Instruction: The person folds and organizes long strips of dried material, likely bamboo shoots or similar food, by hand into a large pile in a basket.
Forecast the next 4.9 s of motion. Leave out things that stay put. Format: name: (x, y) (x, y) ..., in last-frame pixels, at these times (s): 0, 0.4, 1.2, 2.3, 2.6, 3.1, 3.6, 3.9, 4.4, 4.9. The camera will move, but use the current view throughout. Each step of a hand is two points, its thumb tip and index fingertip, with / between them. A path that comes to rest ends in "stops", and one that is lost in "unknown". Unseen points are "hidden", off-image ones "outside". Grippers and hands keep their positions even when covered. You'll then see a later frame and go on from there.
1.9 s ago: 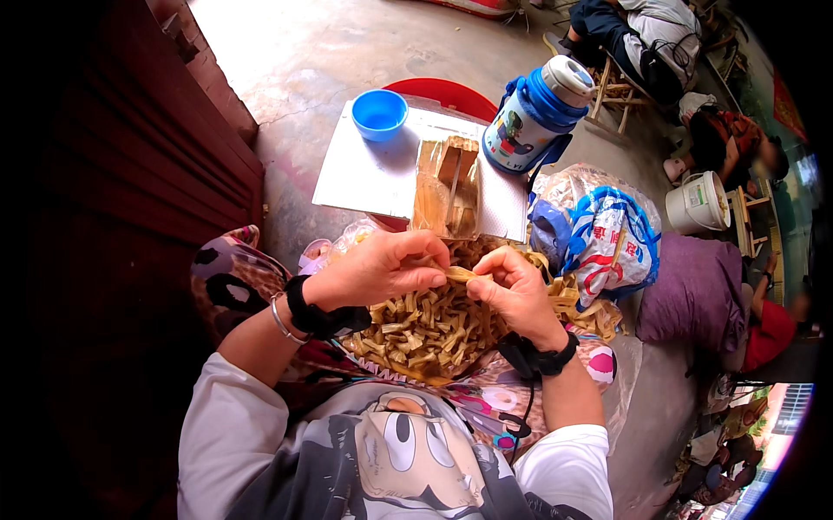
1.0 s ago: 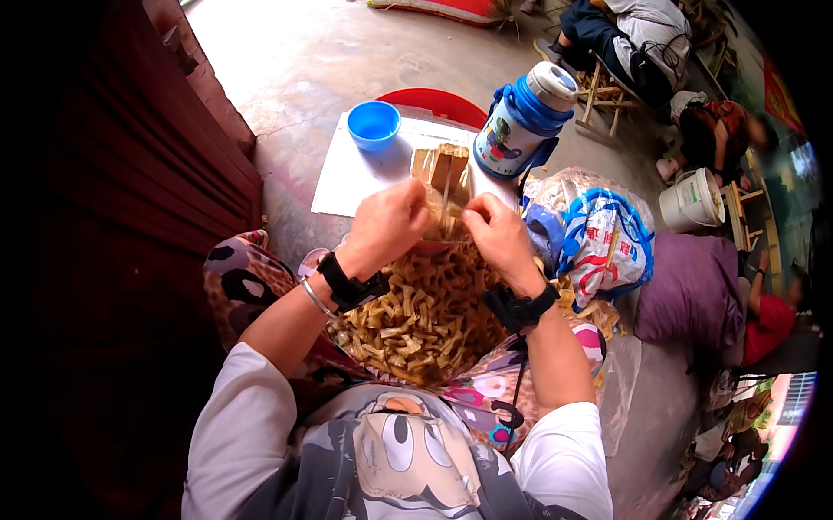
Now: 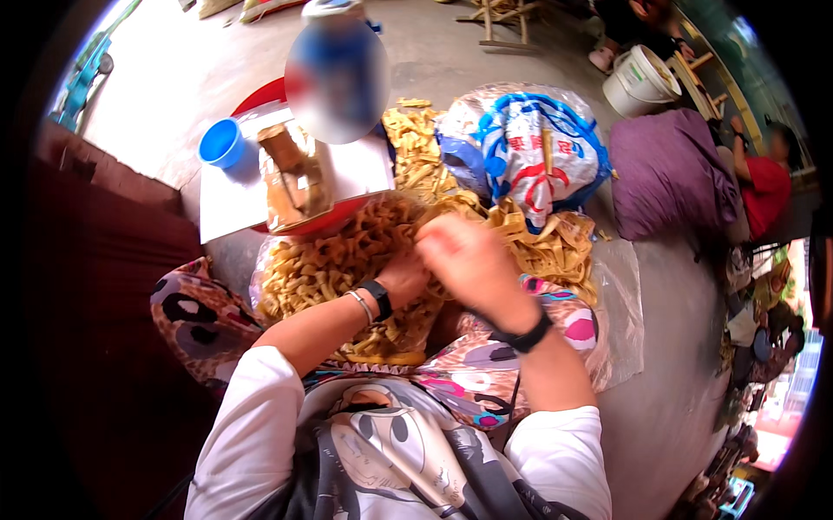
long tan dried strip: hidden (466, 244) (424, 199) (331, 223) (330, 213) (319, 235) (316, 242) (322, 230) stops
left hand: (435, 280)/(440, 273) (448, 254)/(461, 242) (378, 263)/(375, 234) (300, 232)/(314, 230) (308, 245)/(315, 210) (304, 256)/(301, 237) (306, 248)/(298, 231) (313, 250)/(306, 246) (287, 238)/(296, 252) (284, 240)/(285, 227)
right hand: (435, 244)/(434, 239) (473, 240)/(464, 217) (489, 164)/(472, 152) (329, 241)/(336, 222) (326, 234)/(329, 202) (323, 232)/(319, 231) (327, 251)/(316, 235) (328, 239)/(320, 232) (356, 208)/(362, 221) (359, 201)/(363, 210)

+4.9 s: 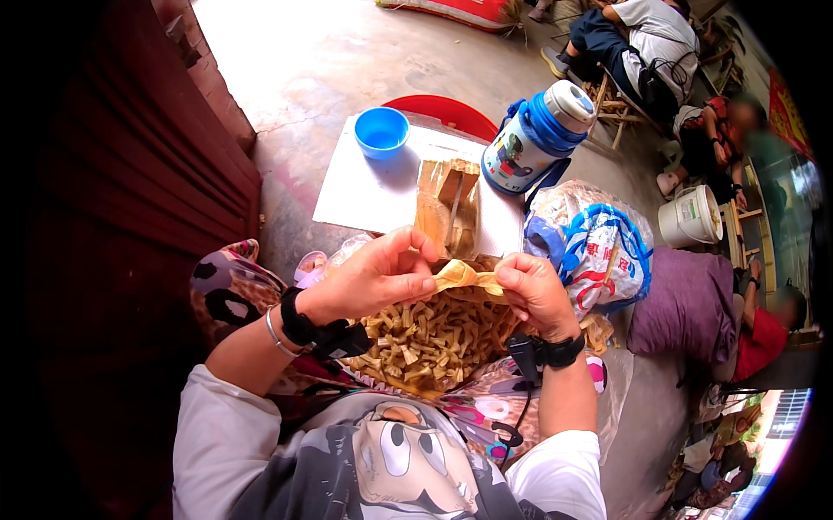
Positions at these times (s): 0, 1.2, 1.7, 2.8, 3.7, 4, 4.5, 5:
long tan dried strip: (463, 277) (469, 223) (467, 228) (463, 274) (438, 287) (439, 300) (458, 276) (447, 294)
left hand: (433, 281)/(432, 266) (426, 229)/(439, 214) (403, 226)/(405, 221) (429, 265)/(437, 270) (422, 280)/(423, 268) (423, 286)/(419, 278) (433, 277)/(419, 287) (432, 274)/(443, 279)
right hand: (501, 269)/(498, 277) (494, 237)/(495, 231) (485, 235)/(484, 235) (458, 292)/(449, 281) (447, 302)/(432, 289) (454, 308)/(435, 302) (482, 274)/(471, 272) (471, 288)/(471, 284)

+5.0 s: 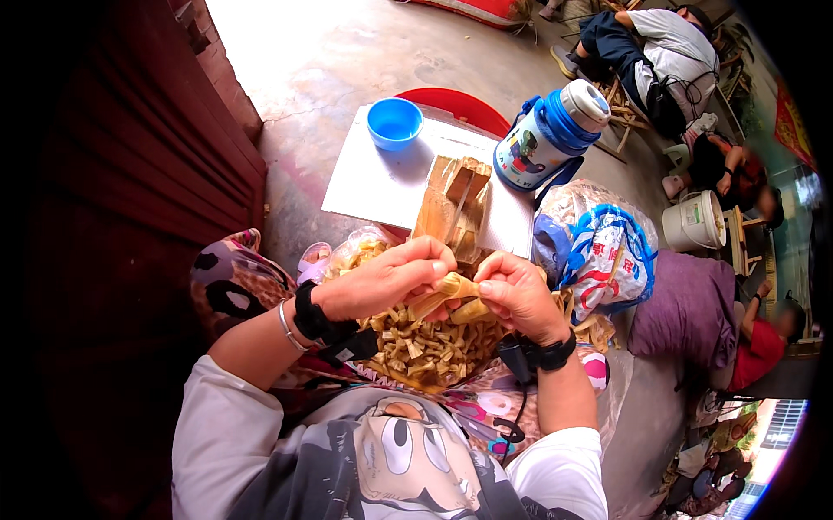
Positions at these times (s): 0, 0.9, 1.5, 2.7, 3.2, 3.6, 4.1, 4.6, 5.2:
long tan dried strip: (457, 289) (460, 294) (488, 243) (467, 279) (458, 279) (463, 270) (473, 284) (464, 299) (473, 236)
left hand: (442, 268)/(452, 274) (435, 298)/(426, 290) (403, 227)/(411, 220) (448, 298)/(461, 277) (439, 270)/(441, 259) (451, 286)/(439, 271) (446, 284)/(418, 303) (457, 291)/(451, 291) (427, 233)/(437, 223)
right hand: (481, 283)/(480, 279) (486, 287)/(482, 278) (507, 250)/(505, 254) (474, 269)/(463, 264) (463, 291)/(448, 277) (476, 271)/(456, 249) (497, 274)/(490, 275) (470, 285)/(467, 278) (496, 247)/(494, 239)

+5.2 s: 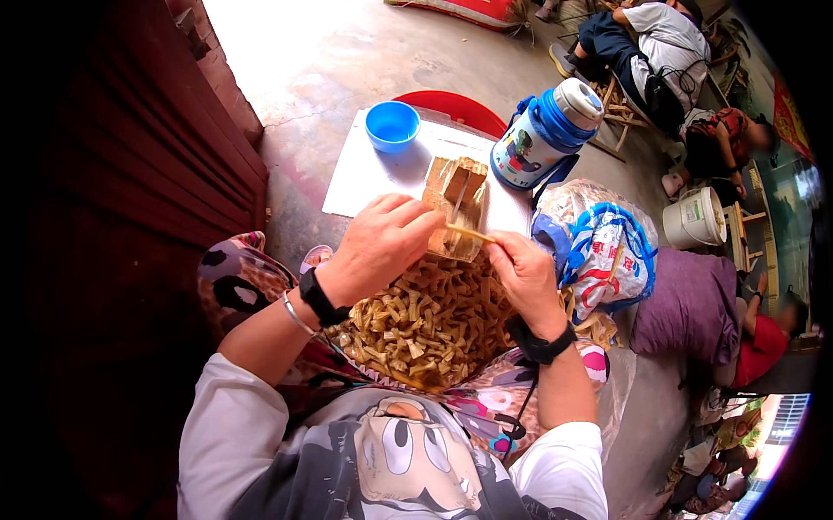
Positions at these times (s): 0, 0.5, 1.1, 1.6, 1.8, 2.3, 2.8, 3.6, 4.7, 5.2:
long tan dried strip: (470, 234) (461, 236) (455, 277) (456, 301) (459, 259) (475, 277) (458, 283) (468, 272) (469, 224) (464, 274)
left hand: (425, 232)/(434, 222) (436, 241)/(431, 235) (447, 277)/(446, 277) (432, 293)/(458, 280) (406, 240)/(415, 226) (456, 296)/(471, 280) (443, 294)/(447, 277) (439, 272)/(429, 293) (425, 231)/(440, 217) (433, 267)/(457, 255)
right hand: (493, 245)/(491, 237) (496, 248)/(496, 247) (456, 291)/(453, 286) (450, 318)/(446, 321) (496, 295)/(482, 294) (467, 284)/(447, 280) (453, 294)/(451, 276) (491, 260)/(490, 260) (486, 241)/(486, 235) (463, 281)/(451, 288)

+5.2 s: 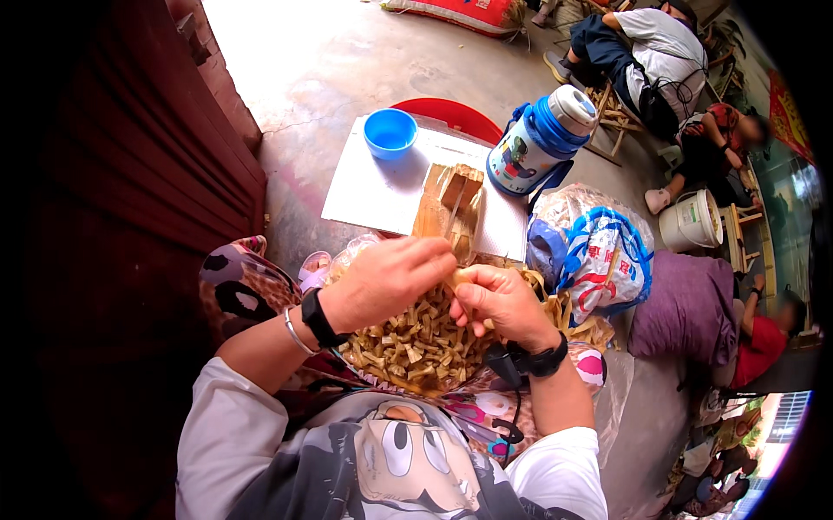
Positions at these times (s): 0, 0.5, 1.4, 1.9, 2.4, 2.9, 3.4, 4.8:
long tan dried strip: (461, 278) (465, 278) (467, 284) (452, 278) (465, 272) (453, 287) (453, 296) (462, 276)
left hand: (430, 272)/(454, 259) (442, 275)/(446, 291) (434, 284)/(444, 269) (442, 288)/(448, 269) (445, 270)/(433, 276) (432, 260)/(427, 272) (434, 295)/(429, 289) (429, 263)/(440, 275)
right hand: (460, 285)/(448, 292) (461, 291)/(457, 265) (479, 274)/(461, 270) (458, 286)/(449, 271) (488, 273)/(478, 274) (486, 291)/(486, 289) (471, 295)/(472, 296) (462, 285)/(462, 265)

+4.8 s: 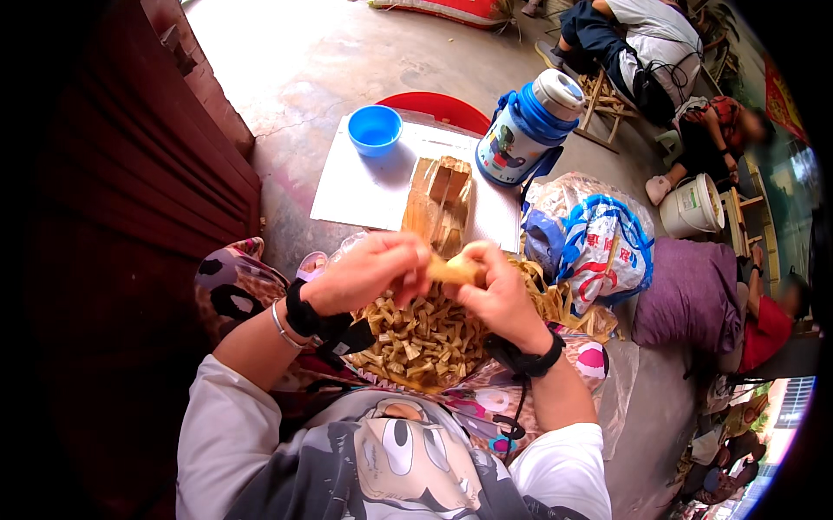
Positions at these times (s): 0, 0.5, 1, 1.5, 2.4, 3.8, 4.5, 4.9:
long tan dried strip: (453, 270) (454, 278) (449, 274) (448, 278) (447, 287) (454, 226) (374, 233) (422, 283)
left hand: (418, 259)/(430, 271) (439, 286)/(449, 269) (433, 277)/(441, 262) (439, 290)/(442, 268) (437, 285)/(449, 288) (413, 230)/(419, 221) (325, 179)/(341, 158) (388, 240)/(413, 216)
right hand: (453, 280)/(453, 260) (465, 260)/(451, 258) (453, 286)/(440, 276) (464, 281)/(436, 266) (464, 274)/(460, 279) (480, 243)/(478, 239) (430, 297)/(421, 291) (455, 326)/(435, 313)

